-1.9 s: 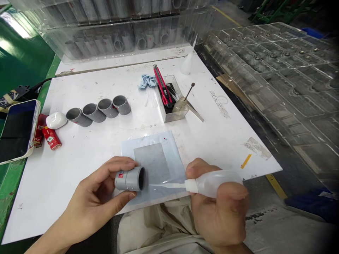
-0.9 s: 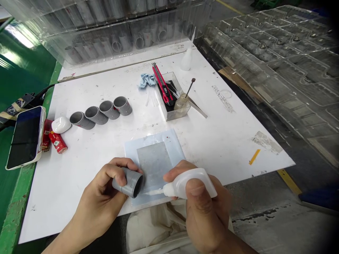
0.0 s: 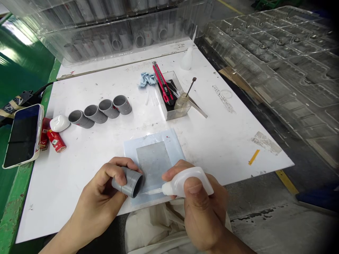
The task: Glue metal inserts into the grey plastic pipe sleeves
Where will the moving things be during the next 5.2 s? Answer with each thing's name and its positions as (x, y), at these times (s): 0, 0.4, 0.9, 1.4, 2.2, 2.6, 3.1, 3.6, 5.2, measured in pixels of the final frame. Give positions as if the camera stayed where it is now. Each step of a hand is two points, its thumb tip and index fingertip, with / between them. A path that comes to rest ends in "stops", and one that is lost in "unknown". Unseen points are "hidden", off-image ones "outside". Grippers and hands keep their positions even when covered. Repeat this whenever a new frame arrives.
white glue bottle: (188, 183) (189, 182) (191, 177) (200, 175) (196, 169) (201, 170) (198, 169) (196, 169) (211, 90)
left hand: (129, 180)/(120, 186) (129, 179)/(121, 184) (128, 181)/(121, 185) (132, 181)/(131, 171) (132, 182)/(132, 172) (133, 182)/(133, 170) stops
right hand: (184, 182)/(167, 185) (186, 177)/(167, 182) (193, 171)/(170, 175) (207, 168)/(179, 173) (198, 161)/(176, 166) (206, 162)/(179, 164) (201, 162)/(179, 165) (198, 161)/(177, 166) outside

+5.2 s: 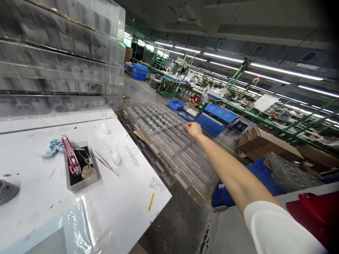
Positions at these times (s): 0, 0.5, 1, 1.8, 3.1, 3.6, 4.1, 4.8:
round metal insert: hidden hidden (120, 192) (86, 232) outside outside outside outside

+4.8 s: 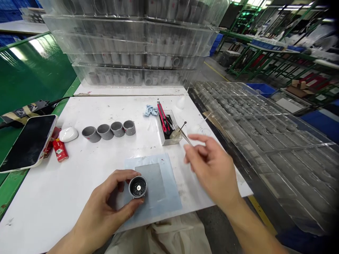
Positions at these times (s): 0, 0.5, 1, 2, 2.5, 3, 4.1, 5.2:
grey plastic pipe sleeve: (138, 187) (137, 186) (137, 183) (138, 188) (138, 191) (135, 199) (138, 198) hidden
thin metal applicator rod: (182, 128) (182, 127) (148, 176) (201, 122) (184, 127) hidden (207, 164) (182, 126)
left hand: (137, 194)/(137, 178) (136, 194)/(137, 177) (137, 194)/(136, 175) (136, 195)/(136, 176) (137, 198)/(138, 180) (137, 204)/(146, 183) (137, 203)/(147, 184) unknown
right hand: (181, 148)/(182, 140) (183, 122)/(183, 125) (154, 172)/(150, 170) (214, 118)/(214, 117) (183, 124)/(184, 126) unknown

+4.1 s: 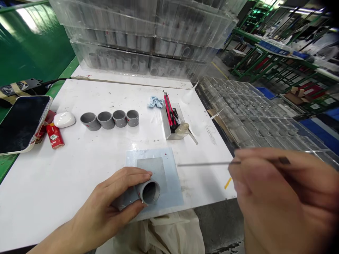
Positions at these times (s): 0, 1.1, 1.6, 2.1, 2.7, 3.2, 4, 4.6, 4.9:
white glue bottle: (203, 124) (206, 127) (204, 132) (205, 132) (231, 153) (229, 201) (215, 207) (198, 201) (195, 199)
thin metal applicator rod: (230, 163) (192, 120) stops
grey plastic pipe sleeve: (91, 121) (91, 121) (91, 121) (91, 121) (117, 166) (131, 187) (135, 184) stops
right hand: (236, 152)/(231, 150) (201, 127)/(202, 129) (199, 133)/(201, 136) (198, 134)/(204, 128) (223, 152)/(219, 142) (205, 187)/(208, 180) (212, 200)/(194, 191) (198, 205)/(181, 189) (196, 199)/(177, 187)

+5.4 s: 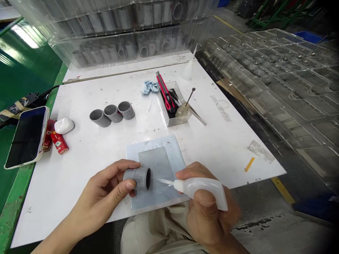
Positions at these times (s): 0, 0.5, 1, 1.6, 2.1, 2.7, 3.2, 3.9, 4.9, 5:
white glue bottle: (202, 190) (208, 190) (214, 190) (202, 179) (199, 178) (200, 181) (212, 179) (202, 173) (204, 180) (210, 178)
left hand: (133, 177)/(136, 166) (135, 176)/(138, 166) (137, 185)/(136, 165) (140, 184)/(136, 166) (141, 184)/(137, 167) (140, 184)/(137, 166) (137, 187)/(126, 186) (136, 189)/(138, 173) (138, 193)/(139, 169) (137, 195)/(139, 170)

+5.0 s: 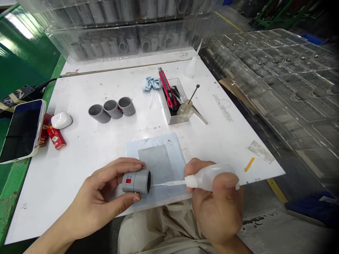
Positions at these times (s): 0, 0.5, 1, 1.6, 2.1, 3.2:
white glue bottle: (213, 177) (208, 181) (199, 178) (199, 175) (201, 173) (199, 171)
left hand: (136, 193)/(139, 168) (135, 189)/(127, 187) (135, 192)/(126, 193) (136, 193)/(126, 193) (136, 194)/(127, 193) (132, 185)/(133, 175)
right hand: (227, 172)/(190, 176) (218, 176)/(186, 179) (202, 169)/(176, 178) (201, 167)/(179, 173) (204, 165)/(179, 168) (202, 163)/(179, 167)

